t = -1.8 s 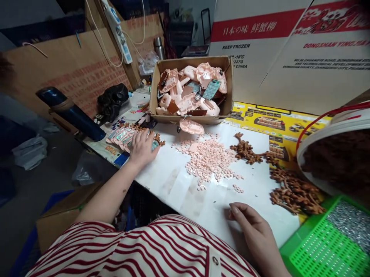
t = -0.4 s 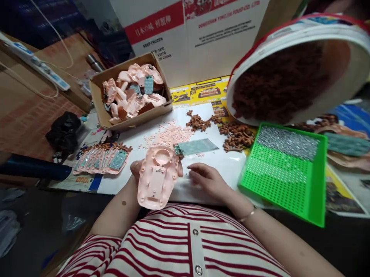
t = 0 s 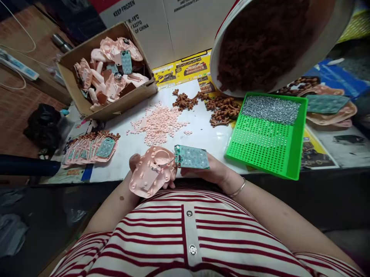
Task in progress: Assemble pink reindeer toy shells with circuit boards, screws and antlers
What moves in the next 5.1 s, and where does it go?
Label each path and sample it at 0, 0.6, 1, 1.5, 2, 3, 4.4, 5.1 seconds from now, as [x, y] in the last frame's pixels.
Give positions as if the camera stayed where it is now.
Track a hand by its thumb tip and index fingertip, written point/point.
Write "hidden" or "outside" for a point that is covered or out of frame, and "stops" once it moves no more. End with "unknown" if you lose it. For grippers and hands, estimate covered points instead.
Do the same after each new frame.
pink plastic toy shell: hidden [157, 184] [167, 171] [166, 172] [168, 172] [174, 174] [171, 176] [174, 176]
green and brown circuit board: [192, 157] [195, 179] [183, 181] hidden hidden hidden [170, 148] [183, 147]
small round black speaker: hidden [184, 152] [194, 166] [179, 151] [178, 154] [177, 152] hidden [179, 158]
right hand: [189, 170]/[181, 163] [186, 154]/[183, 147] [189, 174]/[180, 150] [177, 161]/[176, 160] [179, 160]/[174, 156] [181, 161]/[173, 148] [168, 146]/[179, 157] [183, 148]/[189, 153]

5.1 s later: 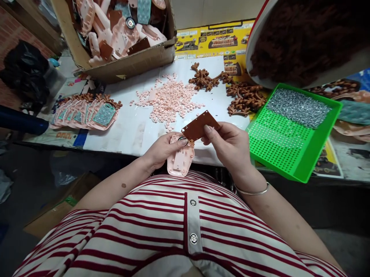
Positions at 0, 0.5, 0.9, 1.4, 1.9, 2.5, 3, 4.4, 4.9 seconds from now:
pink plastic toy shell: [180, 157] [182, 158] [183, 158] [183, 157] [180, 154] [179, 152] stops
green and brown circuit board: [201, 127] [201, 129] [198, 131] [194, 136] [183, 154] [183, 152] stops
small round black speaker: [183, 140] [184, 142] [184, 144] [184, 144] [181, 138] [179, 136] stops
left hand: [192, 141]/[189, 140] [191, 148]/[190, 143] [190, 150]/[190, 144] [188, 148]/[188, 146] [186, 145]/[189, 141] [184, 144]/[187, 138] [183, 142]/[185, 135] stops
right hand: [203, 127]/[203, 135] [203, 129]/[204, 137] [198, 132]/[201, 138] [198, 139]/[194, 139] [192, 159]/[187, 159] [189, 157]/[186, 158] [188, 155]/[184, 156] [188, 157]/[182, 157] [187, 158]/[180, 155]

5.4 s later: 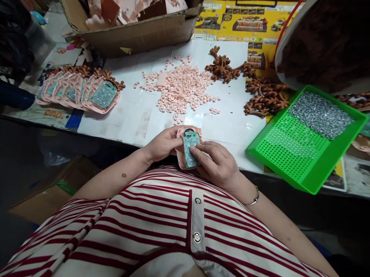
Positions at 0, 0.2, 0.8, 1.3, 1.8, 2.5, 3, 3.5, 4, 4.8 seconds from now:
pink plastic toy shell: [187, 148] [187, 148] [186, 149] [188, 147] [194, 143] [192, 142] [192, 142] [198, 141] [235, 142] [240, 140]
green and brown circuit board: [191, 148] [191, 149] [189, 150] [191, 149] [195, 145] [194, 142] [194, 142] [198, 142] [235, 142] [240, 140]
left hand: [190, 142]/[197, 132] [186, 147]/[196, 133] [195, 143]/[199, 133] [195, 143]/[200, 132] [206, 145]/[207, 129] [204, 142]/[204, 130] [204, 141]/[205, 129] [212, 142]/[208, 129] [252, 145]/[243, 132] [255, 140]/[248, 131]
right hand: [195, 158]/[188, 149] [190, 162]/[188, 150] [183, 168]/[187, 136] [183, 164]/[189, 136] [186, 158]/[195, 133] [192, 154]/[191, 131] [194, 148]/[190, 130] [218, 153]/[222, 129] outside outside

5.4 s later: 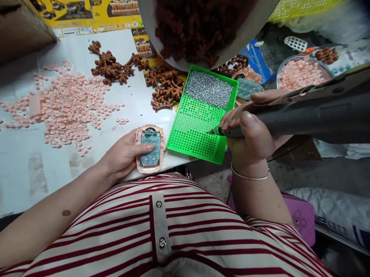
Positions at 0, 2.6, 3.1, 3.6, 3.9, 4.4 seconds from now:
pink plastic toy shell: [150, 149] [146, 153] [146, 153] [146, 155] [148, 151] [158, 159]
left hand: [159, 146]/[158, 133] [156, 151]/[157, 138] [153, 154]/[155, 139] [157, 154]/[158, 139] [153, 157]/[158, 139] [148, 166]/[172, 144]

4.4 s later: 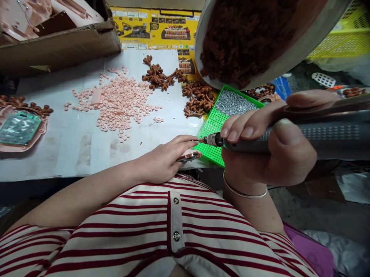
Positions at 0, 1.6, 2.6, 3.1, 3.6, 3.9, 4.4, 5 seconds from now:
pink plastic toy shell: [188, 156] [175, 157] [176, 157] [176, 151] [178, 146] stops
green and brown circuit board: hidden [176, 157] [176, 158] [176, 151] [179, 145] stops
gray electric screwdriver: [301, 138] hidden [257, 134] [315, 138] [318, 130] [316, 128] [285, 173] [272, 168]
left hand: [178, 160]/[203, 146] [186, 158]/[185, 149] [187, 159]/[187, 150] [186, 151]/[186, 141] [187, 144]/[186, 134] [187, 142]/[185, 133] stops

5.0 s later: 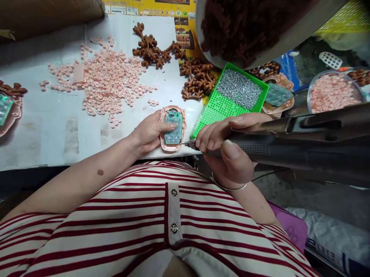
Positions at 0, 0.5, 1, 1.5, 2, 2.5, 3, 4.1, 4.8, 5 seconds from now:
pink plastic toy shell: [172, 129] [172, 129] [172, 129] [172, 129] [173, 130] [159, 134] [139, 133] [129, 129] [133, 146] [129, 147]
green and brown circuit board: [173, 129] [173, 129] [173, 129] [172, 129] [173, 130] [160, 134] [139, 133] [129, 129] [134, 146] [130, 147]
gray electric screwdriver: [286, 145] [287, 148] [286, 147] [280, 143] [281, 150] [321, 166] [320, 157] stops
brown plastic antlers: hidden hidden hidden hidden hidden hidden hidden [163, 111] [149, 117] [150, 121]
left hand: [182, 128]/[182, 114] [181, 128]/[182, 115] [182, 130]/[182, 115] [181, 130]/[182, 114] [181, 131]/[182, 115] [166, 131]/[171, 121] [142, 132]/[151, 120] [135, 127]/[144, 111] [143, 144]/[151, 128] [140, 145]/[149, 134]
right hand: [219, 147]/[231, 128] [225, 149]/[239, 132] [211, 146]/[225, 125] [205, 143]/[219, 126] [196, 148]/[204, 137] [300, 154]/[298, 136] [218, 134]/[218, 126] [167, 113]/[174, 109] [153, 121]/[159, 116] [154, 126]/[156, 120]

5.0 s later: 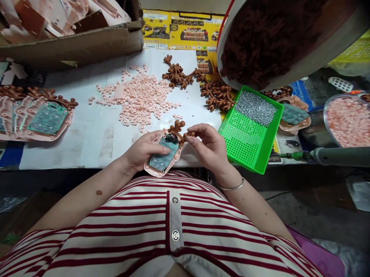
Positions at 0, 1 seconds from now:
green and brown circuit board: [164, 153] [167, 160]
brown plastic antlers: [181, 132] [179, 141]
left hand: [175, 152]/[179, 143] [175, 162]/[178, 151]
right hand: [185, 136]/[186, 132] [176, 138]/[177, 135]

